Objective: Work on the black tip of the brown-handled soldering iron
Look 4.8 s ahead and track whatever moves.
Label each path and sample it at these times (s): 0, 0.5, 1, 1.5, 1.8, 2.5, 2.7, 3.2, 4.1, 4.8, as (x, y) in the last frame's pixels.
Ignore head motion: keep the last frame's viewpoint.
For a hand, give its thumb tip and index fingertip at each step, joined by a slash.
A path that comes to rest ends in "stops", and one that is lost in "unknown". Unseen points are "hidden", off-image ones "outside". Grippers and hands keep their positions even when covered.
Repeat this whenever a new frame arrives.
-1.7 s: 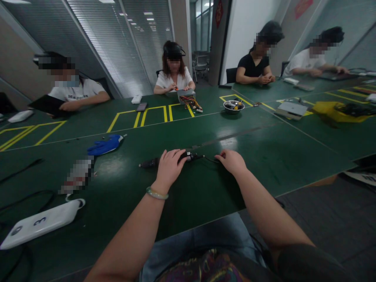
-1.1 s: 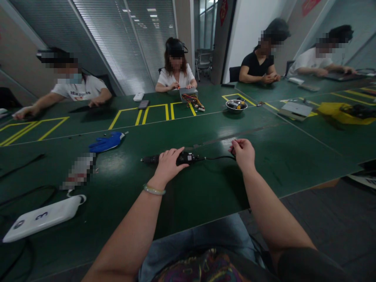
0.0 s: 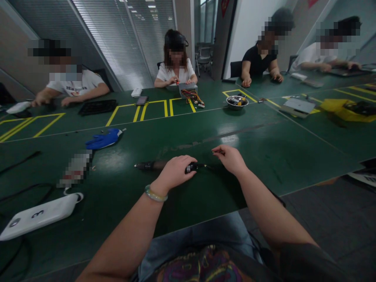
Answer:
black power cable: (222, 164) (216, 170) (216, 167) (214, 167) (206, 173) (201, 174) (201, 174) (205, 173) (203, 174) (199, 171)
left hand: (195, 172)/(198, 163) (199, 170)/(198, 166) (200, 168)/(198, 165) (199, 168)/(197, 165) (198, 168)/(196, 164) (199, 168)/(197, 165) (199, 168)/(197, 165) (198, 168)/(197, 165) (197, 168)/(198, 166) (194, 162)/(192, 154)
right hand: (216, 154)/(213, 151) (206, 166)/(202, 162) (215, 163)/(219, 165) (215, 158)/(215, 161) (205, 163)/(205, 165) (204, 166)/(202, 164) (204, 166)/(202, 164) (203, 165)/(200, 164) (201, 168)/(201, 164) (202, 165)/(201, 166)

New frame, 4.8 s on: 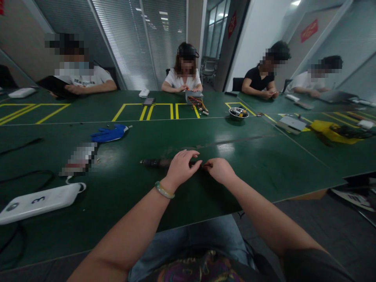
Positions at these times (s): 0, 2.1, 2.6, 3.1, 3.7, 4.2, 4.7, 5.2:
brown and black soldering iron: (172, 163) (294, 162) (294, 162) (224, 157) (178, 154) (163, 160) stops
black power cable: (211, 168) (243, 233) (243, 233) (243, 233) (243, 233) (243, 233) (218, 161) (217, 158)
left hand: (200, 162)/(200, 155) (195, 162)/(201, 158) (198, 165)/(204, 160) (198, 164)/(204, 160) (186, 153)/(189, 147) (192, 159)/(189, 150) (193, 160)/(194, 153) (193, 163)/(195, 158)

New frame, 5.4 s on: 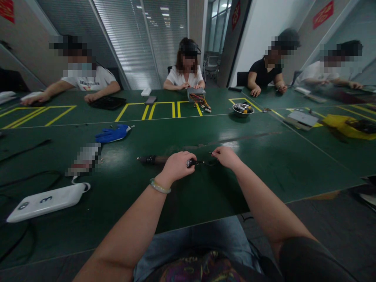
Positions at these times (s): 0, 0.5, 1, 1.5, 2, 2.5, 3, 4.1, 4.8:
black power cable: (216, 161) (211, 164) (210, 161) (211, 174) (200, 167) stops
right hand: (213, 154)/(213, 157) (205, 164)/(208, 166) (206, 160)/(206, 161) (211, 174)/(209, 174) (204, 163)/(202, 163) (203, 166)/(202, 165) stops

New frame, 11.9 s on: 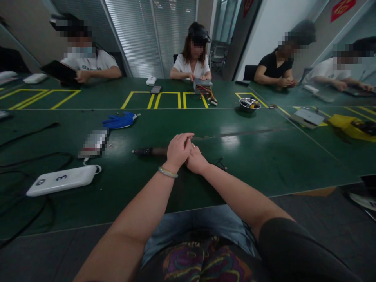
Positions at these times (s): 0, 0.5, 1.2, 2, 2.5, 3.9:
black power cable: (220, 164) (221, 167) (207, 156) (205, 154) stops
left hand: (191, 141)/(196, 137) (194, 146)/(197, 145) (193, 154)/(195, 149) stops
right hand: (184, 158)/(181, 147) (214, 160)/(222, 161) (199, 153)/(200, 152) (200, 154)/(200, 153) (200, 153)/(199, 152) (198, 152)/(197, 148)

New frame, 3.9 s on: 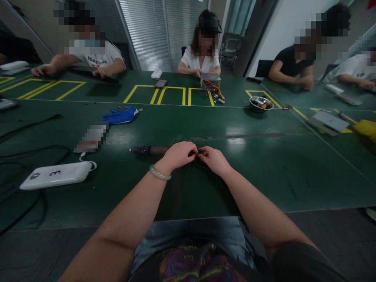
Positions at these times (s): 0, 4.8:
brown and black soldering iron: (163, 150) (267, 156)
black power cable: (205, 161) (264, 231)
left hand: (195, 155)/(197, 153) (195, 147)/(202, 148)
right hand: (199, 155)/(199, 150) (286, 157)/(282, 157)

